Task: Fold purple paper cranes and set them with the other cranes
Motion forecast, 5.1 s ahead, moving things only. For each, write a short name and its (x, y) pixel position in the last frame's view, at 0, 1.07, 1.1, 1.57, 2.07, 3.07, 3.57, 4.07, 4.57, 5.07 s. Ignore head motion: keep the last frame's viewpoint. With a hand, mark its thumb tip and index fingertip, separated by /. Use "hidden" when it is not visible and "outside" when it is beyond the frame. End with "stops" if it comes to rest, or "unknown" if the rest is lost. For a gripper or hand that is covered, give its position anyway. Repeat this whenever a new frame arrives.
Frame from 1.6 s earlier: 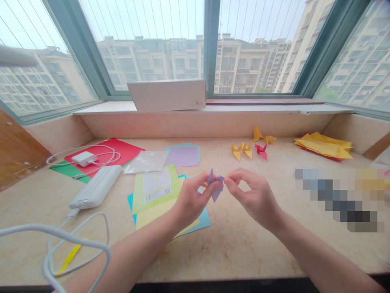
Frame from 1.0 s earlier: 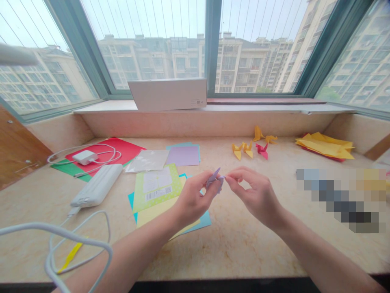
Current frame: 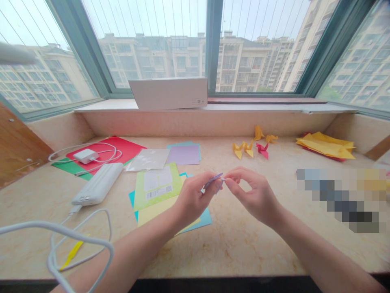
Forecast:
purple paper crane: (214, 181) (216, 183) (216, 184) (212, 184) (206, 175) (240, 172) (256, 171) (257, 173) (261, 172) (216, 165)
left hand: (220, 182)/(221, 189) (220, 185)/(222, 190) (220, 185)/(223, 190) (217, 182)/(219, 191) (212, 176)/(212, 179) unknown
right hand: (227, 182)/(225, 186) (227, 185)/(226, 187) (227, 185)/(226, 187) (226, 180)/(225, 186) (298, 173)/(308, 161) (307, 192)/(308, 176) (270, 169)/(260, 172) (270, 176)/(260, 178) (268, 170)/(262, 171) (221, 158)/(217, 158)

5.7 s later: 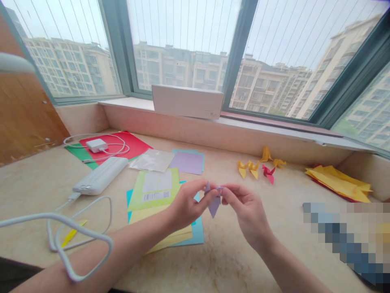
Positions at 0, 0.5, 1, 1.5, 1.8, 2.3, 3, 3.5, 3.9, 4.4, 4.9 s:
purple paper crane: (213, 200) (211, 197) (213, 190) (213, 193) (212, 200) (217, 187) (220, 190) (222, 183) (222, 184) (225, 189) (226, 186)
left hand: (219, 193)/(219, 197) (219, 187)/(217, 193) (212, 190)/(218, 190) (213, 193)/(222, 193) (219, 192)/(217, 198) (219, 189)/(211, 187) (219, 188)/(215, 186) (216, 182)/(210, 177) (215, 182)/(209, 178) (220, 189)/(218, 188) (212, 183)/(215, 182)
right hand: (222, 191)/(219, 190) (223, 190)/(222, 187) (223, 195)/(221, 195) (224, 195)/(222, 197) (222, 193)/(220, 196) (228, 184)/(225, 188) (224, 184)/(217, 189) (236, 175)/(231, 175) (234, 177)/(229, 177) (228, 183)/(224, 182) (229, 182)/(227, 181)

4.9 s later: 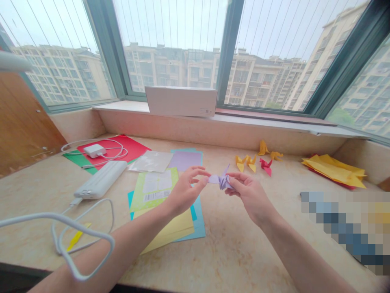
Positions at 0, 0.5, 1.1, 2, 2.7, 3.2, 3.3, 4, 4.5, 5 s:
purple paper crane: (223, 181) (218, 188) (216, 186) (212, 187) (213, 187) (216, 185) (216, 186) (217, 180) (218, 188) (222, 188)
left hand: (210, 179)/(212, 178) (211, 183)/(210, 185) (209, 179)/(209, 179) (209, 178)/(210, 180) (207, 176)/(209, 179) (209, 177)/(209, 178) (208, 177)/(209, 176) (215, 179)/(216, 180) (221, 192)/(215, 178) (220, 195)/(216, 198)
right hand: (225, 177)/(224, 177) (220, 182)/(219, 180) (219, 183)/(220, 174) (216, 185)/(215, 193) (217, 185)/(217, 193) (220, 182)/(218, 187) (221, 181)/(219, 187) (221, 184)/(218, 187) (224, 177)/(219, 181) (229, 173)/(227, 185)

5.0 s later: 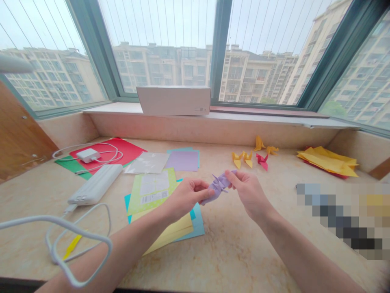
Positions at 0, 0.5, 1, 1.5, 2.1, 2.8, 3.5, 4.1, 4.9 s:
purple paper crane: (218, 186) (220, 183) (223, 182) (223, 181) (210, 169) (246, 166) (274, 181) stops
left hand: (217, 192)/(214, 196) (219, 190)/(214, 195) (220, 195)/(217, 198) (221, 194)/(218, 198) (211, 180)/(213, 181) (203, 177)/(197, 187) stops
right hand: (225, 171)/(223, 182) (226, 169)/(224, 181) (228, 168)/(227, 177) (229, 169)/(229, 177) (220, 174)/(219, 170) (251, 164)/(249, 164) (282, 176)/(277, 175) (287, 178)/(279, 171) (287, 175)/(280, 171)

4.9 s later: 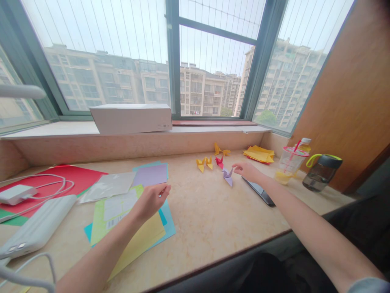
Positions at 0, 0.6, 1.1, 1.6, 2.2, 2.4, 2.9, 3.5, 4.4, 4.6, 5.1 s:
purple square paper sheet: (150, 174) (150, 174) (150, 174) (150, 174) (150, 174) (150, 174) (150, 174) (150, 174) (158, 172) (164, 169) (195, 156)
light blue square paper sheet: (151, 164) (151, 164) (151, 164) (151, 164) (151, 164) (151, 164) (151, 164) (151, 164) (151, 164) (151, 164) (164, 174)
left hand: (171, 188)/(168, 198) (171, 188)/(167, 199) (171, 188)/(167, 199) (168, 188)/(165, 200) (136, 235)/(134, 239) (125, 246)/(126, 243) (127, 265)/(126, 249) (106, 260)/(111, 245) unknown
right hand: (235, 171)/(231, 170) (232, 171)/(230, 172) (235, 170)/(232, 167) (223, 198)/(217, 198) (228, 189)/(228, 190) (229, 189)/(230, 189) (229, 191)/(229, 186) (173, 199)/(170, 194) (170, 178)/(169, 175) (185, 177)/(181, 177) (209, 164)/(209, 162)

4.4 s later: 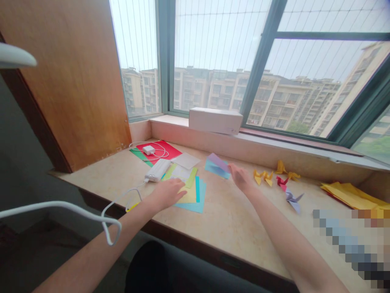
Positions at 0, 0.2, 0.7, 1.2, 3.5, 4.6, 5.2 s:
purple square paper sheet: (219, 163) (226, 163) (259, 161) (257, 161) (252, 163) (239, 184) (247, 183)
right hand: (229, 172)/(227, 169) (244, 176)/(239, 175) (276, 174)/(274, 172) (272, 176)/(269, 172) (270, 176)/(265, 172) (255, 180)/(254, 181) (261, 176)/(260, 175)

